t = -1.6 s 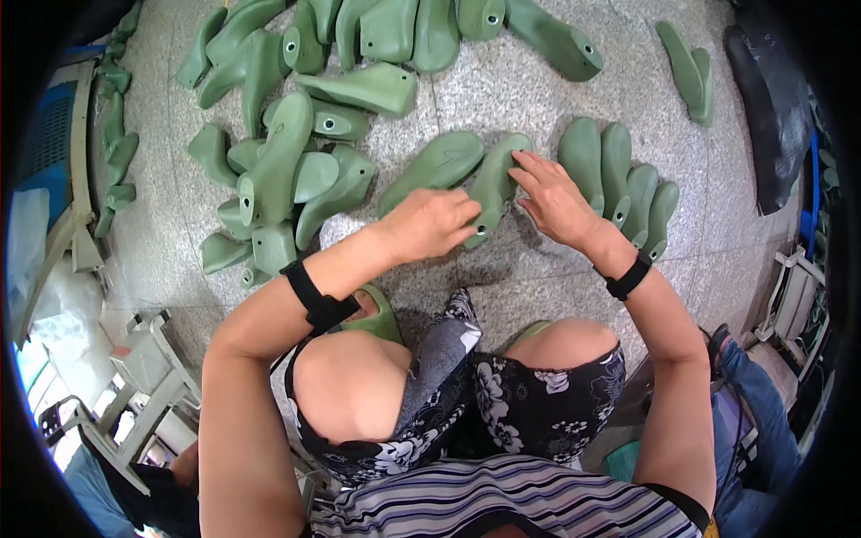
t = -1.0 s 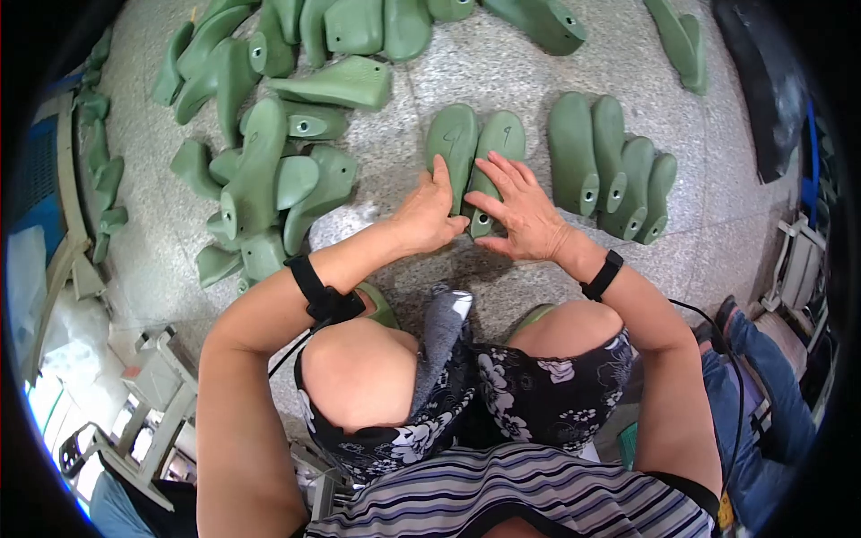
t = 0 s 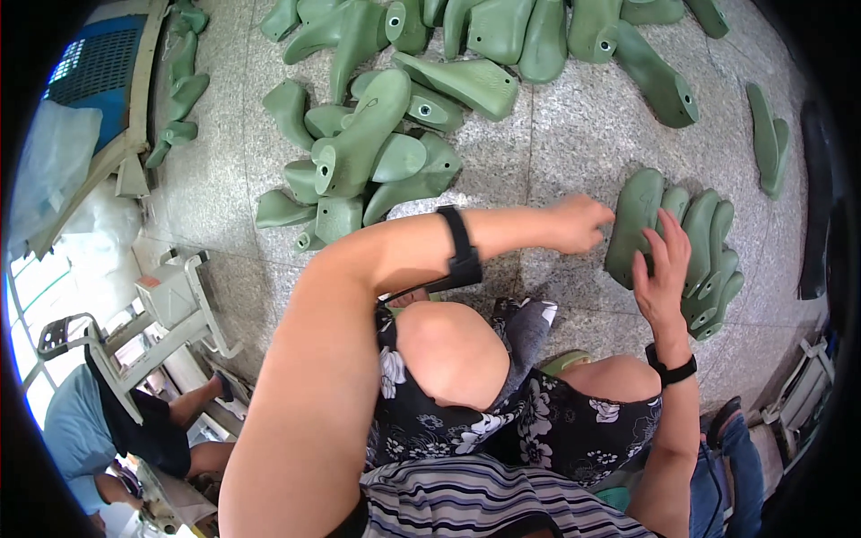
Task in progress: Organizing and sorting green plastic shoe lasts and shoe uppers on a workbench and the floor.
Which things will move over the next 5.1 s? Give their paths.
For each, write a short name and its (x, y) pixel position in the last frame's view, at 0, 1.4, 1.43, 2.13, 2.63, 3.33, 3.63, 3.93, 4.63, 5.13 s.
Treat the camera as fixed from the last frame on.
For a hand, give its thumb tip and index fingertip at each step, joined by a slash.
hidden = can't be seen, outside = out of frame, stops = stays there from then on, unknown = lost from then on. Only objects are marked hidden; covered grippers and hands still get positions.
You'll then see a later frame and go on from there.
green plastic shoe last: (363, 132) (489, 227) (491, 227) (556, 194) (547, 193) stops
green plastic shoe last: (366, 86) (393, 93) (393, 91) (603, 194) (606, 184) stops
green plastic shoe last: (393, 157) (393, 157) (393, 157) (393, 157) (393, 157) (393, 157) (407, 149) (406, 102) (446, 205) (450, 180)
green plastic shoe last: (420, 178) (420, 178) (420, 178) (420, 178) (420, 178) (418, 206) (414, 237) (410, 238) (473, 193) (473, 175)
green plastic shoe last: (338, 219) (338, 219) (338, 219) (338, 219) (338, 219) (338, 219) (338, 219) (338, 219) (338, 219) (355, 227)
left hand: (595, 239)/(607, 223) (475, 273)/(465, 235) (476, 273)/(465, 235) (562, 249)/(547, 209) (430, 224)/(421, 213) (367, 209)/(370, 175) (375, 161)/(393, 126) (404, 136)/(383, 115) (431, 194)/(465, 219) (367, 207)/(347, 194)
right hand: (645, 255)/(651, 232) (431, 128)/(435, 104) (429, 123)/(435, 101) (598, 244)/(617, 224) (470, 203)/(454, 152) (472, 229)/(458, 175) (466, 244)/(445, 210) (449, 265)/(436, 224) (502, 178)/(522, 206) (471, 243)/(471, 234)

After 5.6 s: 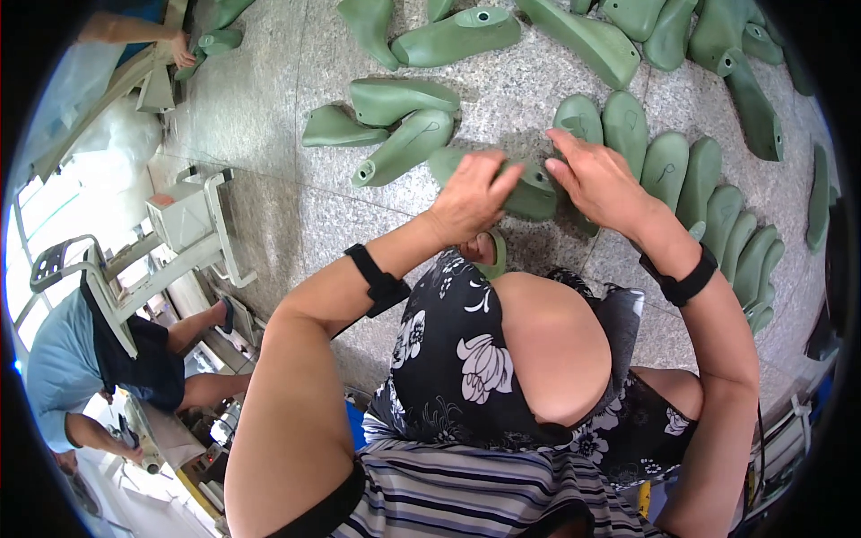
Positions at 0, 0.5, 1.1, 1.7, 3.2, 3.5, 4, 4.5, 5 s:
green plastic shoe last: (577, 132) (577, 132) (577, 132) (577, 132) (622, 321) (669, 506) outside outside outside
green plastic shoe last: (624, 132) (624, 132) (624, 132) (624, 132) (678, 292) (724, 489) hidden outside outside
green plastic shoe last: (498, 182) (496, 168) (538, 144) (528, 173) (519, 220) (408, 358) (192, 514) hidden outside
green plastic shoe last: (404, 148) (415, 143) (475, 164) (473, 162) (461, 166) (345, 259) (68, 375) hidden outside
left hand: (497, 207)/(514, 161) (394, 172)/(376, 149) (475, 219)/(472, 211) (494, 247)/(493, 205) (489, 251)/(457, 224) (369, 378)/(343, 331) (129, 425)/(118, 360) unknown
right hand: (554, 180)/(552, 159) (535, 219)/(542, 199) (496, 203)/(514, 207) (609, 170)/(628, 164) (631, 362)/(646, 345) (650, 535)/(671, 508) outside outside outside

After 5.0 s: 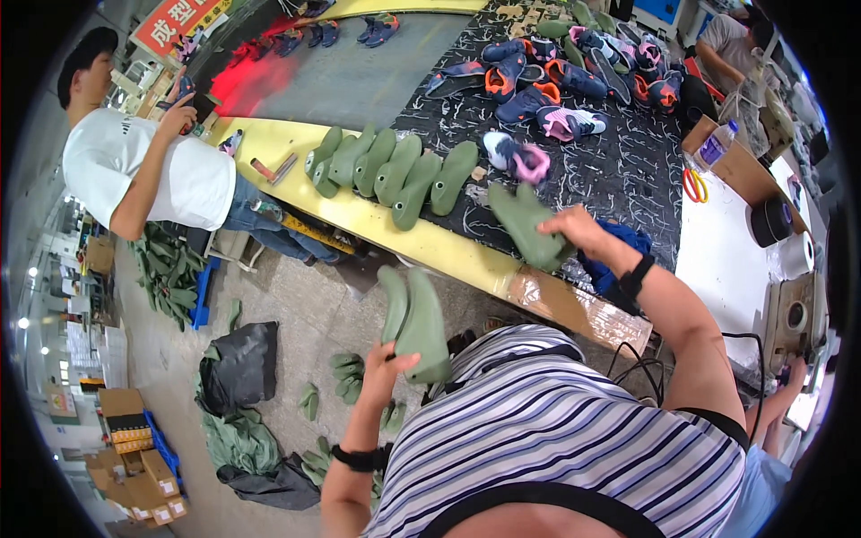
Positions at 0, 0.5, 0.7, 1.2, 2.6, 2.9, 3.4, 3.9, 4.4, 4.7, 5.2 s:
green plastic shoe last: (395, 417) (395, 417) (395, 417) (395, 417) (395, 417) (395, 417) (395, 417) (395, 417) (395, 417) (402, 424) (409, 428)
green plastic shoe last: (525, 226) (567, 198) (555, 206) stops
green plastic shoe last: (533, 204) (587, 178) (581, 191) (584, 207) stops
green plastic shoe last: (424, 327) (518, 221) (522, 209) (520, 201) stops
green plastic shoe last: (393, 304) (481, 193) (490, 179) (490, 190) stops
left hand: (414, 357)/(412, 348) (505, 242)/(490, 235) (519, 228)/(500, 216) (515, 255)/(506, 200) (477, 267)/(471, 255) (419, 427)/(420, 430) (478, 494)/(485, 491) (404, 455)/(407, 452) (395, 408)/(398, 415) (387, 409)/(395, 416) (393, 411)/(410, 416)
right hand: (541, 227)/(545, 232) (577, 208)/(593, 209) (560, 228)/(577, 214) (602, 266)/(617, 236) (647, 244)/(658, 227) (526, 206)/(523, 188) (392, 397)/(382, 394) (350, 408)/(340, 408) (374, 397)/(367, 398) (382, 401)/(373, 395) (382, 397)/(376, 391)

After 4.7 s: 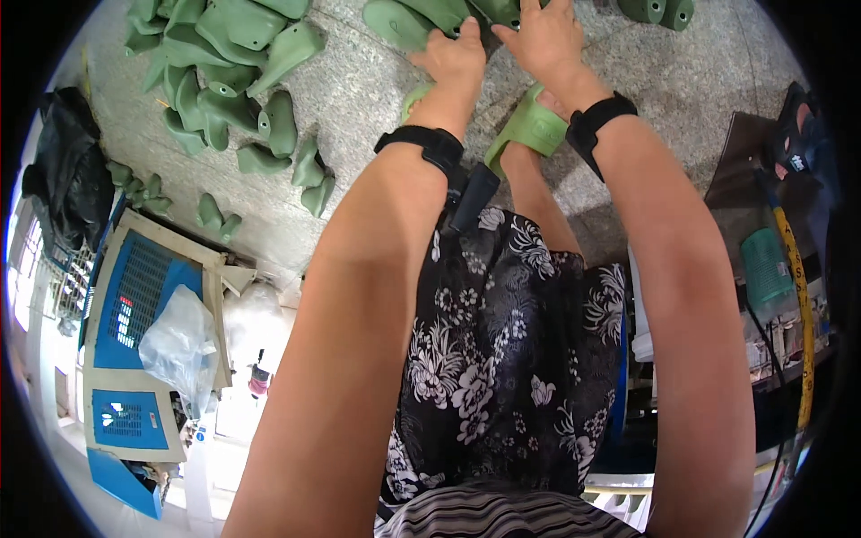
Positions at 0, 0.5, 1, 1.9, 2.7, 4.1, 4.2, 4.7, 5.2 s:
green plastic shoe last: (495, 11) (489, 15) (668, 304) outside (533, 482) (574, 469) (574, 469) (579, 468) (574, 478)
green plastic shoe last: outside outside (730, 344) outside (531, 514) (557, 506) (558, 507) (562, 512) outside
green plastic shoe last: (397, 24) (383, 34) (289, 100) (653, 532) hidden (610, 471) (616, 460) stops
green plastic shoe last: (439, 12) (422, 19) (363, 122) (612, 516) hidden (597, 472) (602, 461) stops
left hand: (469, 22)/(432, 25) (452, 25)/(424, 54) (363, 180)/(301, 178) outside/(577, 532) (587, 426)/(579, 409) (597, 474)/(616, 466) (602, 461)/(619, 456) (585, 489)/(594, 488) (506, 451)/(498, 435)
right hand: (510, 32)/(537, 5) (527, 42)/(547, 20) (646, 324)/(661, 302) outside/(529, 530) (527, 477)/(521, 472) (571, 457)/(565, 455) (571, 458)/(565, 456) (577, 456)/(570, 453) (580, 468)/(583, 463)

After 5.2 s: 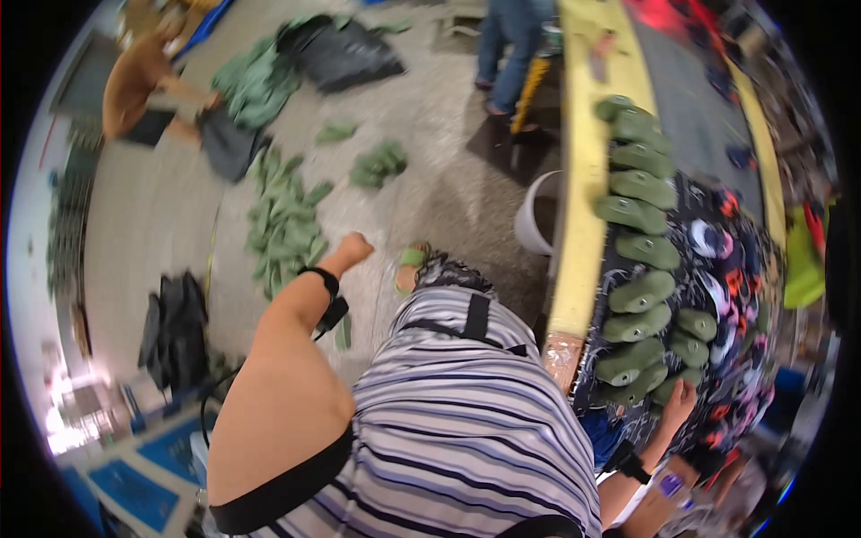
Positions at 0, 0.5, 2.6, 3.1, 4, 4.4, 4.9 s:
green plastic shoe last: hidden (307, 172) (324, 140) (367, 131) (623, 178) (708, 215) (725, 222)
green plastic shoe last: hidden (311, 160) (338, 149) (358, 153) (654, 273) (697, 240) (707, 247)
green plastic shoe last: hidden (322, 153) (438, 171) (426, 249) (657, 366) (719, 278) (722, 264)
green plastic shoe last: hidden (330, 145) (459, 169) (459, 258) (668, 330) (708, 306) (731, 290)
left hand: (367, 248)/(363, 247) (310, 314)/(310, 319) (331, 182)/(318, 190) (340, 163)/(334, 152) (639, 250)/(627, 249) (691, 240)/(681, 216) (702, 247)/(705, 234)
right hand: (680, 379)/(685, 378) (459, 245)/(467, 233) (440, 201)/(457, 210) (423, 274)/(432, 295) (637, 389)/(625, 377) (713, 295)/(697, 301) (710, 277)/(710, 291)

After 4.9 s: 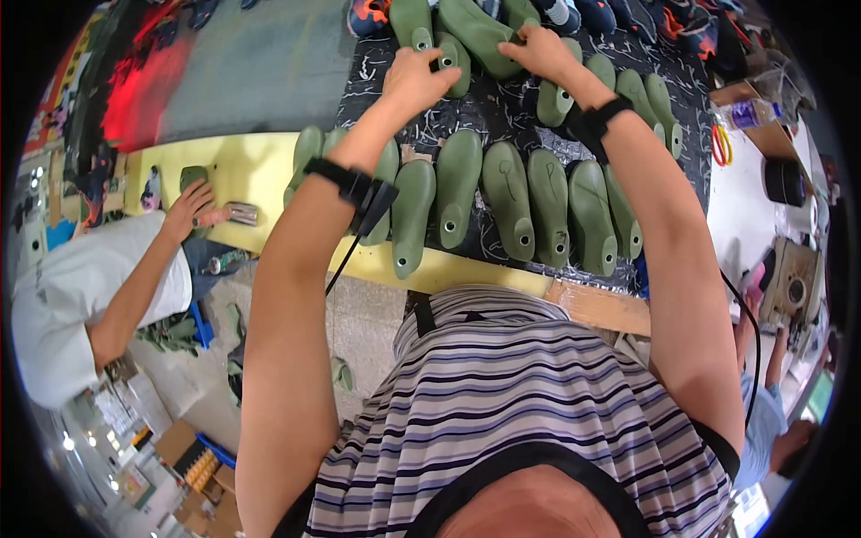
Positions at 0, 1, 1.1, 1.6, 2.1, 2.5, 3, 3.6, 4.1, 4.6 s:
green plastic shoe last: (410, 23) (378, 48) (378, 48) (378, 48) (378, 48) (389, 47) (397, 134) (374, 167) (373, 173) (374, 184)
green plastic shoe last: (453, 63) (450, 53) (450, 53) (450, 53) (450, 53) (447, 55) (444, 75) (430, 180) (504, 1) outside
green plastic shoe last: (521, 16) (523, 34) stops
green plastic shoe last: (457, 187) (457, 187) (457, 187) (379, 181) (314, 199) stops
green plastic shoe last: (412, 215) (408, 193) (398, 187) (322, 181) (298, 168) (299, 178) (300, 191) stops
green plastic shoe last: (381, 182) (373, 174) (364, 169) (294, 173) (271, 176) stops
green plastic shoe last: hidden (336, 176) (327, 174) (268, 180) (249, 184) stops
green plastic shoe last: (304, 161) (307, 173) (299, 172) (249, 186) (231, 192) stops
left hand: (453, 74)/(433, 56) (409, 224)/(382, 217) (399, 218)/(371, 212) (322, 206)/(300, 206) (322, 168)/(293, 157) (399, 39)/(366, 23) (410, 138)/(383, 109) (392, 197)/(390, 182) (405, 206)/(398, 189) (433, 168)/(425, 142)
right hand: (499, 48)/(518, 37) (515, 221)/(530, 187) (487, 222)/(500, 178) (390, 220)/(391, 179) (421, 198)/(423, 162) (452, 100)/(459, 62) (434, 115)/(442, 111) (419, 144)/(448, 128) (562, 20)/(554, 21) outside

